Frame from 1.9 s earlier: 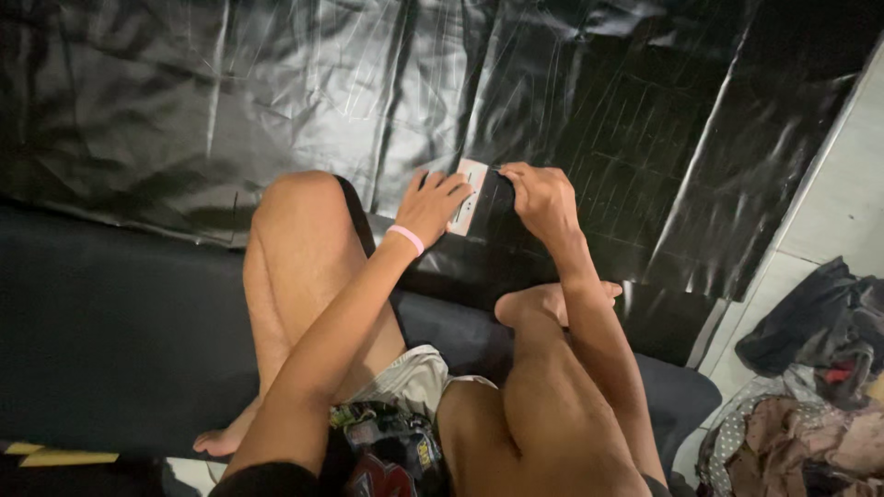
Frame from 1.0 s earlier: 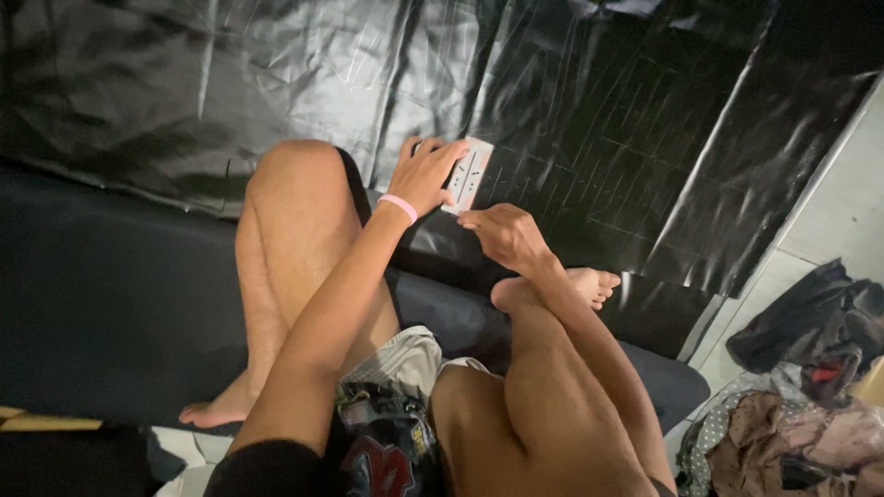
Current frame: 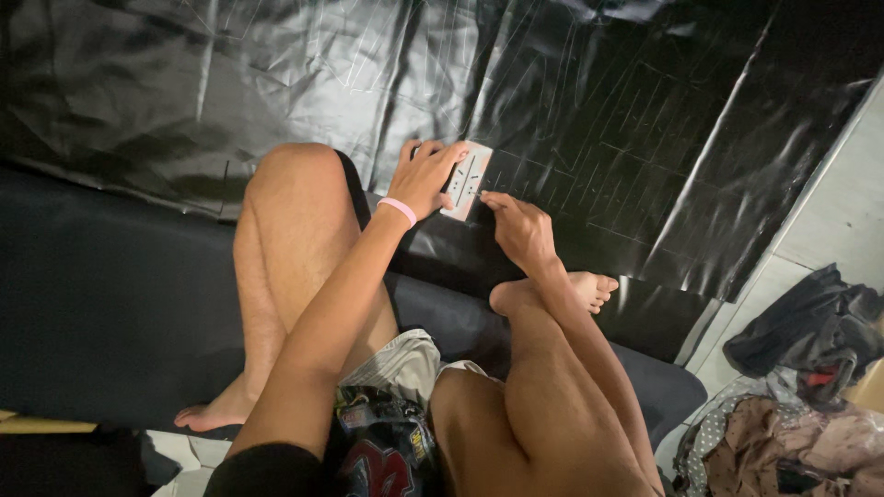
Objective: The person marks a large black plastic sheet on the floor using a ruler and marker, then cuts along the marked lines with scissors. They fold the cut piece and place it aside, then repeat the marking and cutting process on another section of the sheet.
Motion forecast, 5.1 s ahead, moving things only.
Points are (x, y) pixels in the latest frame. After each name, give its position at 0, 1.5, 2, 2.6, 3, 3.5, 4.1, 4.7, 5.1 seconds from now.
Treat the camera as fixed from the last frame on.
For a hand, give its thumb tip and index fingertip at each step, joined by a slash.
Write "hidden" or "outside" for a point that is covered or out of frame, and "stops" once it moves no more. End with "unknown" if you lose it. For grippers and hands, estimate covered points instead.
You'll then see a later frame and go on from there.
small pale slotted ruler template: (467, 181) (532, 187) (557, 187) (622, 198) (653, 234) (697, 237) (764, 306) (748, 318) (688, 295)
thin marking pen: (481, 196) (542, 186) (562, 196) hidden hidden hidden hidden hidden hidden
left hand: (454, 200)/(468, 139) (510, 213)/(530, 142) (536, 215)/(556, 144) (611, 261)/(643, 197) (654, 282)/(669, 235) (675, 266)/(713, 241) (748, 314)/(749, 294) (735, 331)/(723, 309) (689, 320)/(675, 285)
right hand: (495, 202)/(486, 194) (562, 197)/(549, 193) (583, 205)/(572, 198) (812, 228)/(788, 219) (770, 200)/(764, 203) (776, 210)/(777, 215) (856, 275)/(854, 277) (822, 262)/(825, 263) (812, 248)/(825, 256)

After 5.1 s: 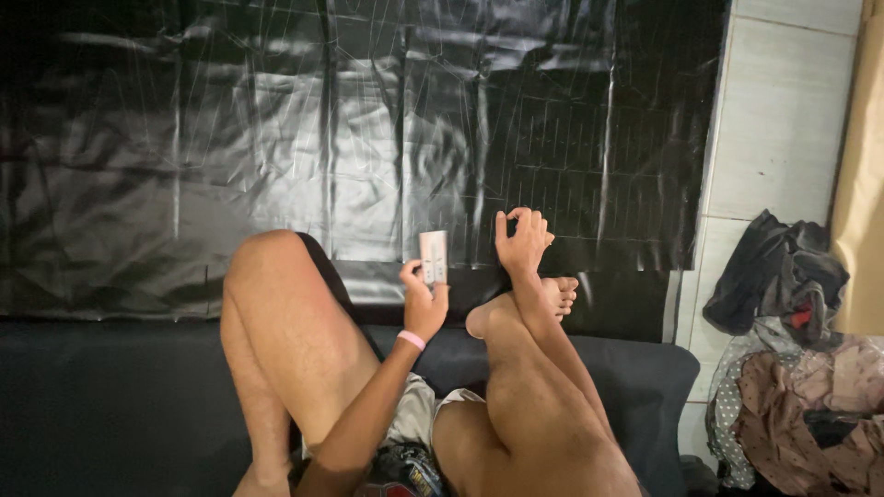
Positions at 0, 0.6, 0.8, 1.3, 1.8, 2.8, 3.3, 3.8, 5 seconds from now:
small pale slotted ruler template: (434, 261) (452, 242) (450, 218) (404, 192) (377, 173) (392, 181) stops
left hand: (442, 277)/(422, 257) (445, 266)/(441, 233) (441, 241)/(439, 216) (396, 218)/(410, 186) (381, 201)/(380, 166) (393, 209)/(395, 175) (394, 210)/(394, 176) (397, 214)/(398, 181) (391, 203)/(392, 181)
right hand: (500, 210)/(510, 213) (494, 197)/(502, 198) (506, 188)/(512, 190) (497, 172)/(504, 174) (478, 159)/(485, 161) (486, 168)/(493, 170) (485, 167)/(492, 169) (488, 171)/(495, 174) (481, 147)/(477, 145)

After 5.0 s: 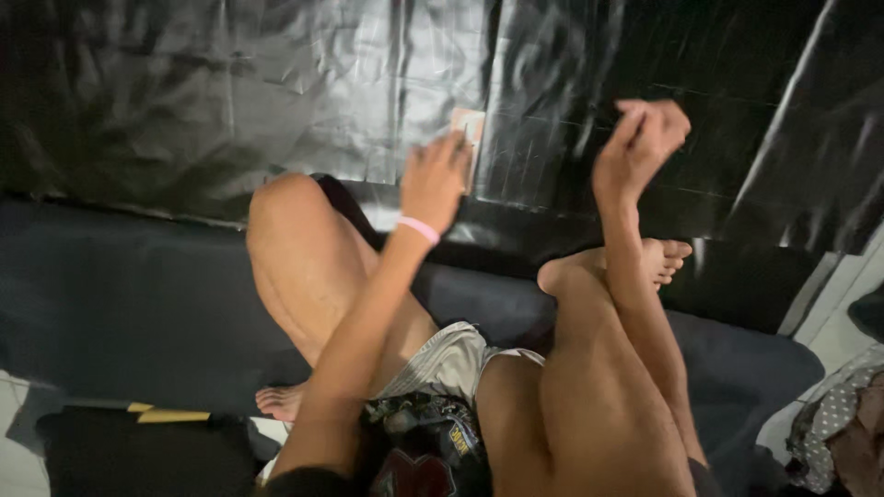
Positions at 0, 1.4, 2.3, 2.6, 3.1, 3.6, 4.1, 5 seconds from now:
thin marking pen: hidden (475, 102) (436, 180) (435, 179) (461, 152) (474, 146) (460, 133) (465, 154)
left hand: (462, 174)/(468, 141) (447, 178)/(440, 137) (452, 171)/(444, 125) (450, 171)/(443, 125) (448, 178)/(441, 124) (457, 184)/(448, 134) (465, 183)/(455, 121) (468, 183)/(454, 126)
right hand: (625, 107)/(618, 103) (488, 106)/(476, 101) (456, 194)/(444, 191) (455, 195)/(443, 193) (482, 160)/(469, 151) (492, 151)/(479, 143) (484, 143)/(469, 134) (491, 160)/(475, 154)

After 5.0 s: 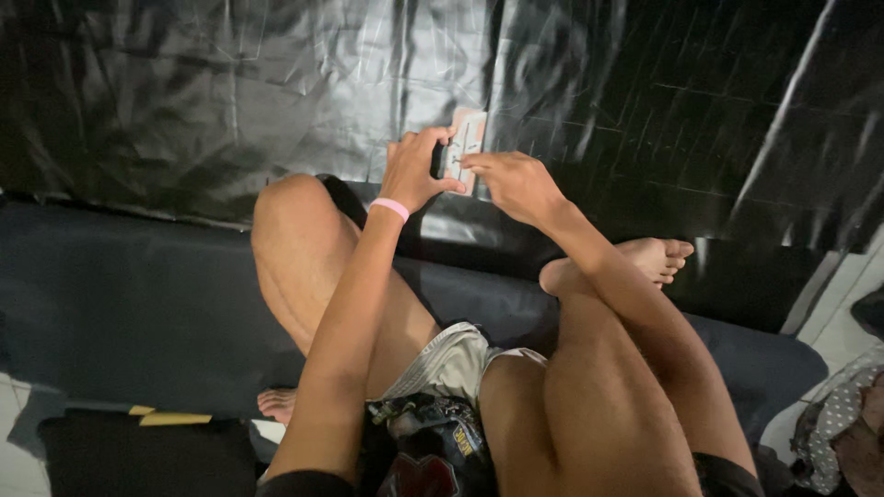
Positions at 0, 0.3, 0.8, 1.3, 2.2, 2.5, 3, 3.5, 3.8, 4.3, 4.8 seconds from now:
small pale slotted ruler template: (464, 152) (532, 170) (459, 149) (476, 166) outside outside outside outside outside stops
left hand: (465, 191)/(450, 135) (532, 212)/(527, 173) (482, 181)/(479, 168) (485, 198)/(480, 184) outside outside outside outside outside outside outside
right hand: (487, 168)/(472, 163) (617, 145)/(611, 144) (596, 135)/(601, 131) (492, 169)/(496, 149) outside outside outside outside outside outside outside

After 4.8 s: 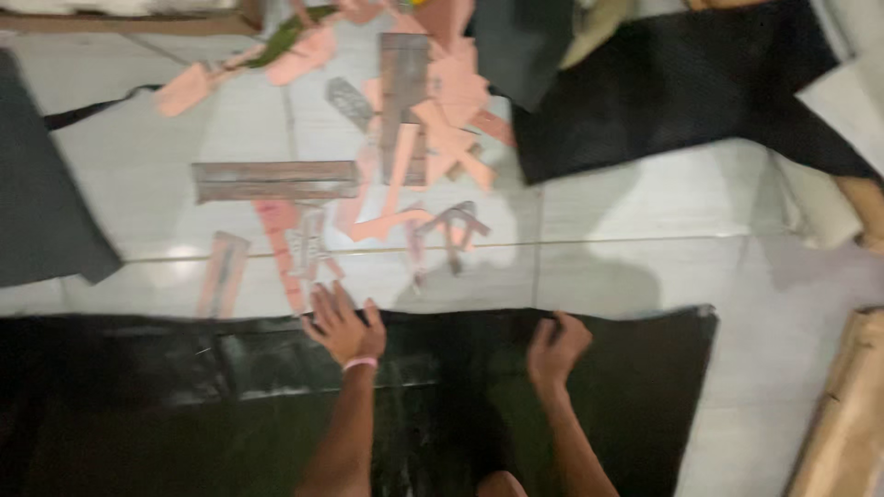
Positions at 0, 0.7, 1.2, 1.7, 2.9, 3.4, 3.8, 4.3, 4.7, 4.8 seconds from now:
red-handled scissors: hidden hidden hidden hidden (578, 484) outside outside outside outside outside
left hand: (371, 287)/(328, 265) (588, 253)/(570, 214) (603, 223)/(581, 184) (609, 219)/(591, 179) outside outside outside outside outside outside
right hand: (544, 304)/(557, 293) (588, 329)/(608, 319) outside unknown

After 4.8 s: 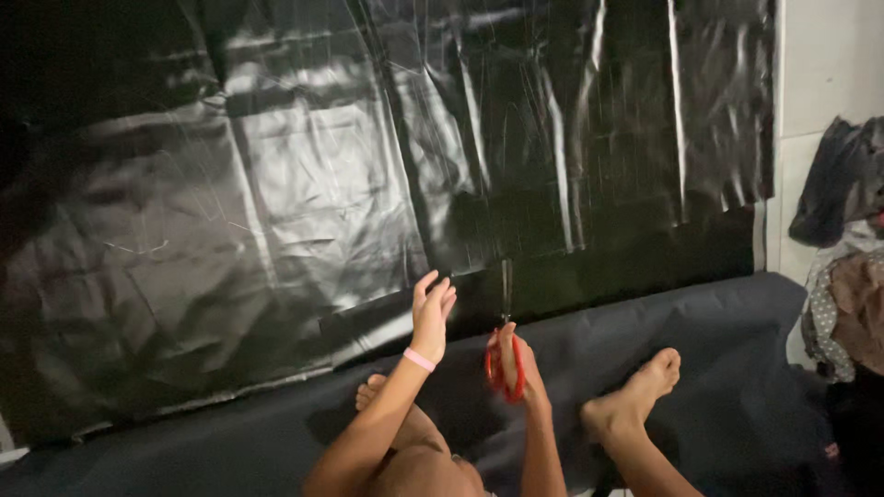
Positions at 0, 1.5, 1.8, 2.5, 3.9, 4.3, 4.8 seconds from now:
red-handled scissors: (506, 331) (490, 331) (491, 327) (490, 329) (483, 284) (482, 269) (587, 267)
large black plastic sheet: (380, 159) (399, 201) (401, 202) (401, 205) (397, 204) (390, 195) (367, 193)
left hand: (446, 275)/(438, 264) (462, 265)/(459, 255) (465, 266)/(459, 254) (464, 267)/(458, 255) (467, 272)/(461, 257) (466, 271)/(461, 256) (455, 291)/(450, 277)
right hand: (509, 318)/(489, 348) (486, 320)/(484, 351) (488, 318)/(489, 347) (486, 321)/(490, 350) (481, 270)/(478, 301) (475, 258)/(477, 278) (578, 288)/(587, 281)

